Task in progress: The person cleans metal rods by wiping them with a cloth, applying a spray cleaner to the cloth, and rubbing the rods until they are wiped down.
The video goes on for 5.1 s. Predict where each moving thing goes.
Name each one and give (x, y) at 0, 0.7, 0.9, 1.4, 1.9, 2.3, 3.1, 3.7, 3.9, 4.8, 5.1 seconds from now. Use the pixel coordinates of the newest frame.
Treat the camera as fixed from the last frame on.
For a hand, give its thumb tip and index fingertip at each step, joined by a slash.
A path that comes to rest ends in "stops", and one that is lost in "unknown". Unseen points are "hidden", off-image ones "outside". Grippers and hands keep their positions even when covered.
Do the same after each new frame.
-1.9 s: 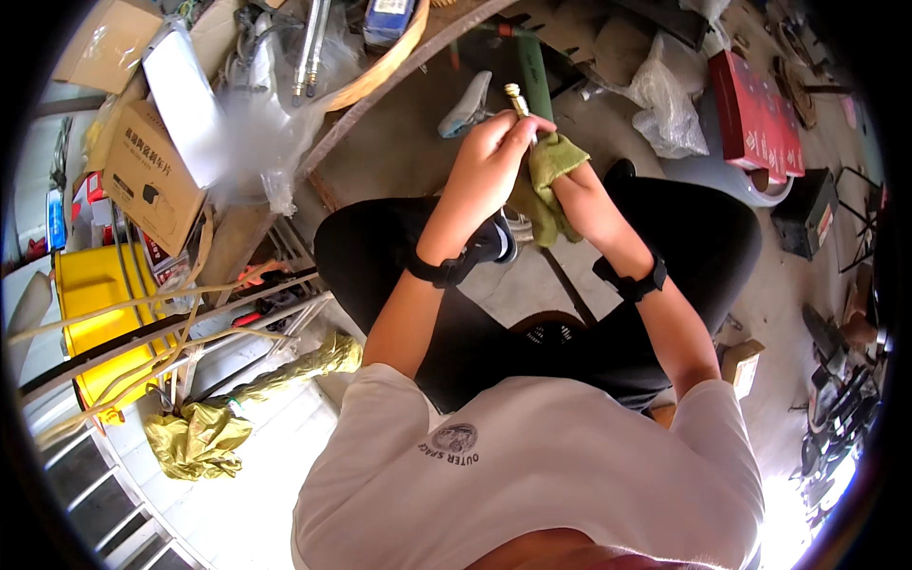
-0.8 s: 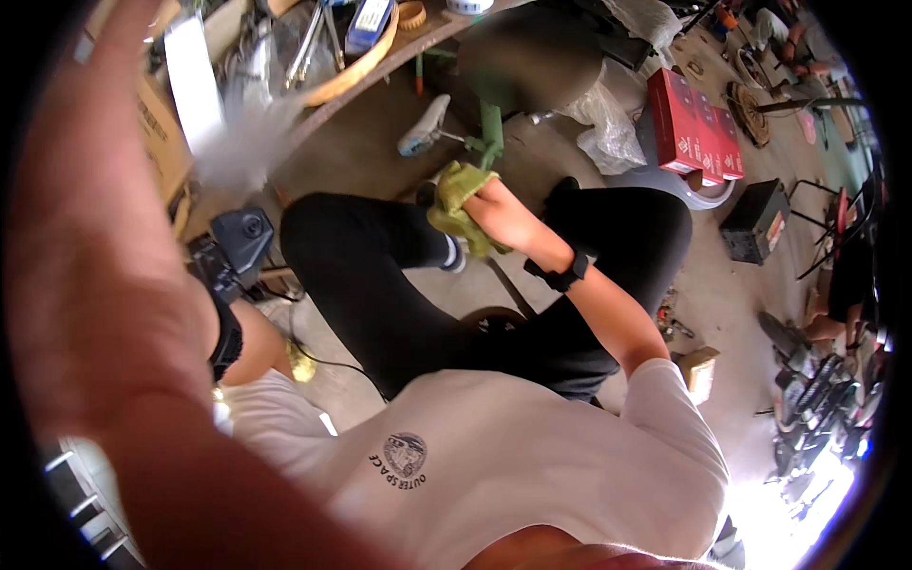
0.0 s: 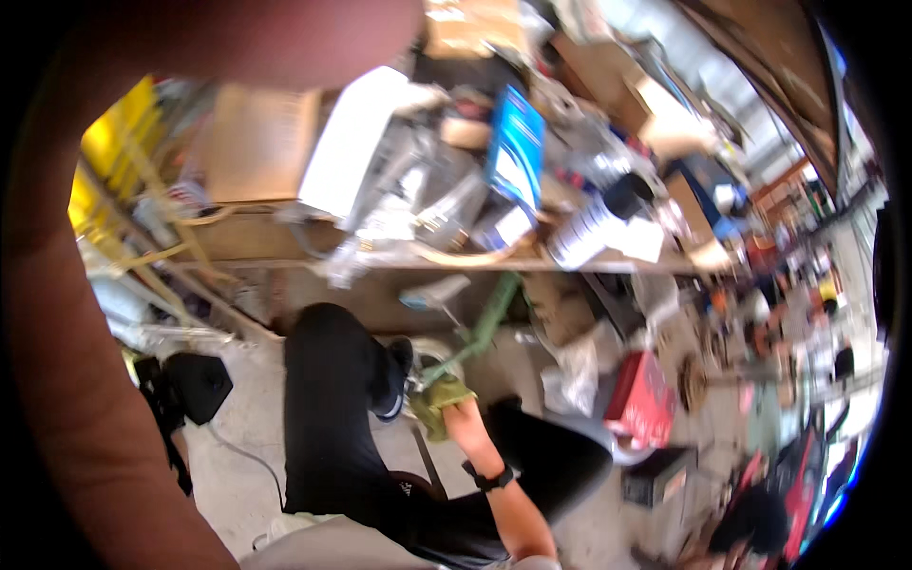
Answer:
green cleaning cloth: (439, 403) (500, 362) (539, 349) (587, 335) (570, 355) (569, 354) (564, 357) (599, 353) (620, 363) (548, 366) (559, 368)
white spray cleaner can with black cap: (596, 225) (596, 225) (596, 225) (596, 225) (596, 225) (596, 225) (596, 225) (596, 226) (610, 252) (519, 352) (536, 338)
left hand: (430, 474)/(484, 410) (684, 427)/(693, 389) (635, 360)/(647, 323) (570, 368)/(584, 347) (570, 351)/(572, 339) (557, 354)/(557, 344) (555, 372)/(557, 364) (624, 213)/(605, 171) (620, 247)/(618, 216) (539, 339)/(533, 316) (526, 373)/(524, 335)
right hand: (442, 404)/(430, 400) (493, 363)/(489, 356) (541, 345)/(539, 331) (585, 342)/(577, 324) (560, 358)/(562, 338) (549, 352)/(543, 337) (543, 360)/(544, 341) (607, 372)/(595, 339) (623, 376)/(624, 353) (539, 359)/(538, 348) (544, 361)/(547, 352)

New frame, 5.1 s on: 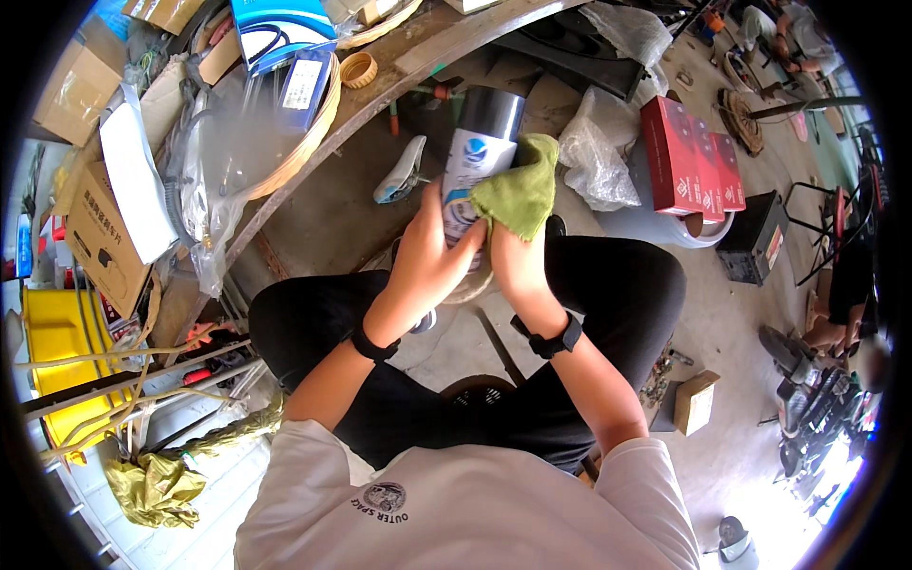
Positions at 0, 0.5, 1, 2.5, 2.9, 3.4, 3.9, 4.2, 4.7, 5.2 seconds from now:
green cleaning cloth: (522, 190) (495, 165) (551, 159) (527, 167) (549, 177) (554, 163) (573, 169) (545, 168) stops
white spray cleaner can with black cap: (477, 168) (510, 240) (493, 227) (491, 241) (481, 230) (483, 242) (490, 254) (481, 248) stops
left hand: (483, 223)/(452, 178) (471, 224)/(533, 262) (507, 259)/(484, 219) (503, 271)/(469, 242) (495, 260)/(466, 236) (492, 255)/(493, 237) (497, 264)/(501, 252) (484, 251)/(490, 245) (481, 239)/(488, 229) (466, 227)/(498, 231)
right hand: (495, 194)/(495, 179) (591, 160)/(559, 140) (540, 169)/(530, 161) (517, 180)/(520, 171) (525, 194)/(519, 172) (533, 173)/(527, 159) (543, 179)/(550, 153) (550, 172)/(512, 162) (542, 179)/(514, 173) (551, 173)/(517, 166)

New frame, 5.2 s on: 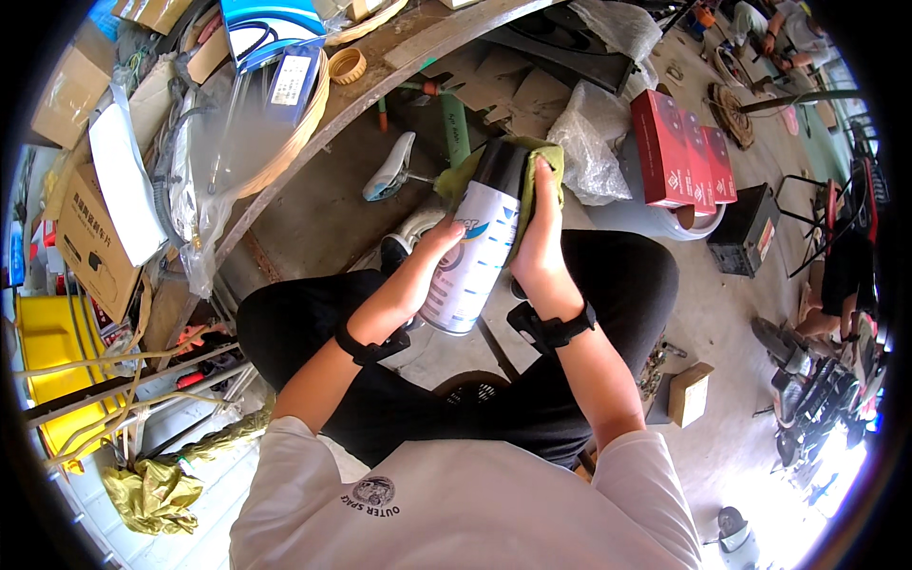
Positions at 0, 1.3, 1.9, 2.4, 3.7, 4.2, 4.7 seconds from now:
green cleaning cloth: (539, 165) (572, 140) (539, 138) (499, 164) (531, 215) (474, 287) (463, 224)
white spray cleaner can with black cap: (476, 239) (487, 255) (490, 250) (500, 258) (501, 188) (422, 253) (356, 207)
left hand: (455, 221)/(487, 225) (469, 245)/(500, 247) (478, 247)/(482, 227) (470, 233)/(514, 279) (452, 222)/(476, 247) (420, 231)/(401, 181) (358, 221)/(300, 159)
right hand: (540, 165)/(505, 159) (555, 161)/(550, 145) (580, 142)/(534, 132) (591, 151)/(540, 150) (553, 157)/(493, 163) (436, 214)/(402, 223) (451, 203)/(438, 203)

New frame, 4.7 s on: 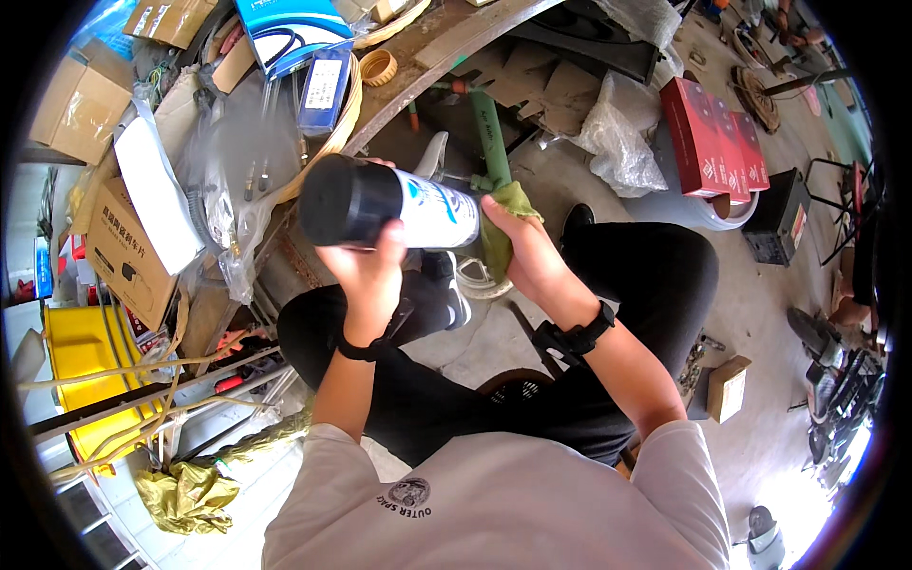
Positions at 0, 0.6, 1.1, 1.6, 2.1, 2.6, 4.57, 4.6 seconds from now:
green cleaning cloth: (504, 221) (515, 189) (462, 245) (489, 262) (491, 283) (495, 262) (591, 141) (589, 139)
white spray cleaner can with black cap: (399, 208) (380, 214) (352, 214) (410, 224) (424, 247) (412, 235) (542, 256) (541, 255)
left hand: (403, 222)/(339, 162) (275, 214)/(338, 159) (272, 215)/(333, 161) (368, 234)/(384, 168) (441, 290)/(403, 184) (335, 230)/(369, 164) (502, 245)/(555, 281) (502, 246)/(555, 283)
right hand: (492, 200)/(479, 201) (488, 214)/(487, 216) (486, 320)/(467, 296) (463, 286)/(462, 242) (481, 228)/(456, 232) (497, 240)/(459, 216) (629, 155)/(594, 136) (627, 154)/(591, 137)

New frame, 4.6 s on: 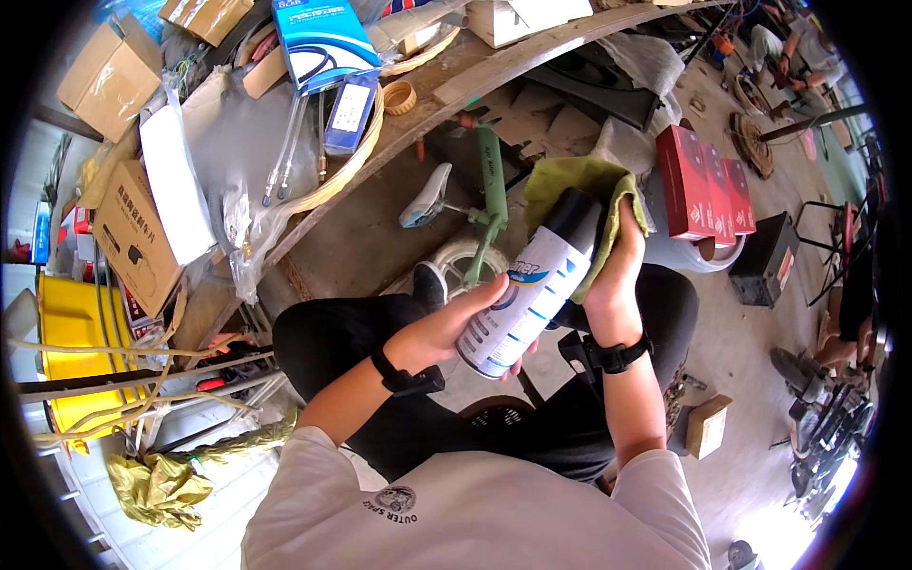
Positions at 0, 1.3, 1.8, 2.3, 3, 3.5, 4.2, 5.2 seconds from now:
green cleaning cloth: (584, 182) (589, 192) (591, 206) (578, 240) (578, 203) (586, 231) (590, 187) (580, 186)
white spray cleaner can with black cap: (532, 286) (529, 272) (521, 284) (516, 280) (536, 294) (527, 265) (538, 281) (530, 269)
left hand: (497, 275)/(543, 314) (527, 305)/(511, 268) (512, 315)/(502, 271) (499, 289)/(520, 289) (490, 275)/(542, 328) (515, 294)/(513, 270) (523, 307)/(527, 292) (518, 306)/(510, 281)
right hand: (619, 198)/(587, 181) (593, 198)/(573, 190) (585, 226)/(577, 212) (590, 227)/(544, 210) (617, 228)/(575, 203) (594, 214)/(541, 210) (607, 187)/(588, 187) (592, 188)/(572, 186)

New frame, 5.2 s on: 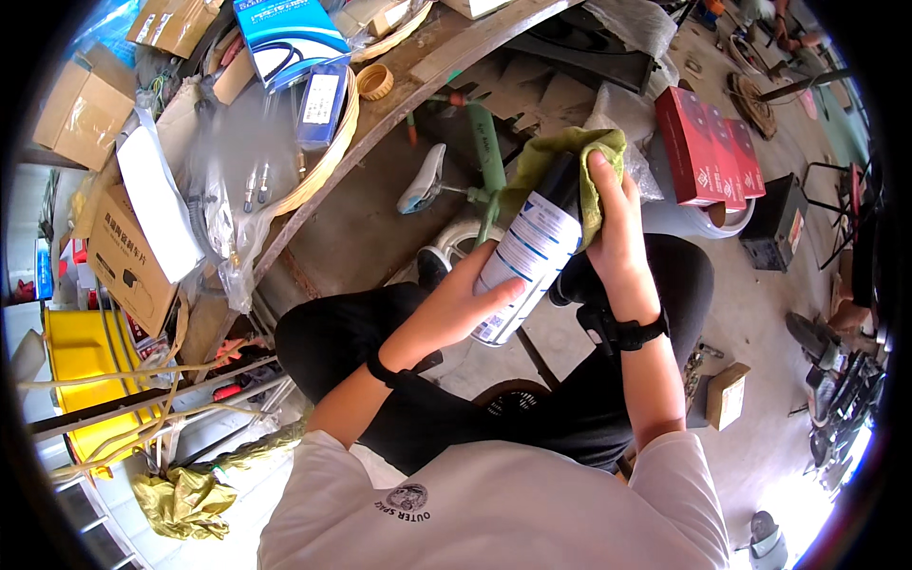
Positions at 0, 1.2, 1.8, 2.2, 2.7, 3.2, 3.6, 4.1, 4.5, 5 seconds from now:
green cleaning cloth: (577, 157) (590, 183) (523, 227) (494, 247) (490, 268) (461, 261) (506, 268) (584, 210) (611, 192) (563, 176)
white spray cleaner can with black cap: (532, 249) (540, 230) (497, 244) (461, 272) (428, 245) (383, 235) (471, 267) (540, 214) (539, 239) (503, 211)
left hand: (521, 289)/(512, 262) (512, 261)/(520, 268) (459, 237)/(449, 250) (459, 213)/(449, 201) (462, 272)/(384, 191) (333, 224)/(340, 171) (461, 235)/(431, 188) (517, 280)/(509, 238) (518, 275)/(533, 257) (520, 261)/(494, 204)
right hand: (590, 158)/(569, 157) (602, 152)/(562, 151) (530, 198)/(491, 213) (487, 228)/(450, 236) (487, 229)/(465, 236) (460, 266)/(455, 245) (491, 254)/(484, 209) (599, 174)/(556, 162) (630, 171)/(579, 157) (581, 168)/(544, 149)

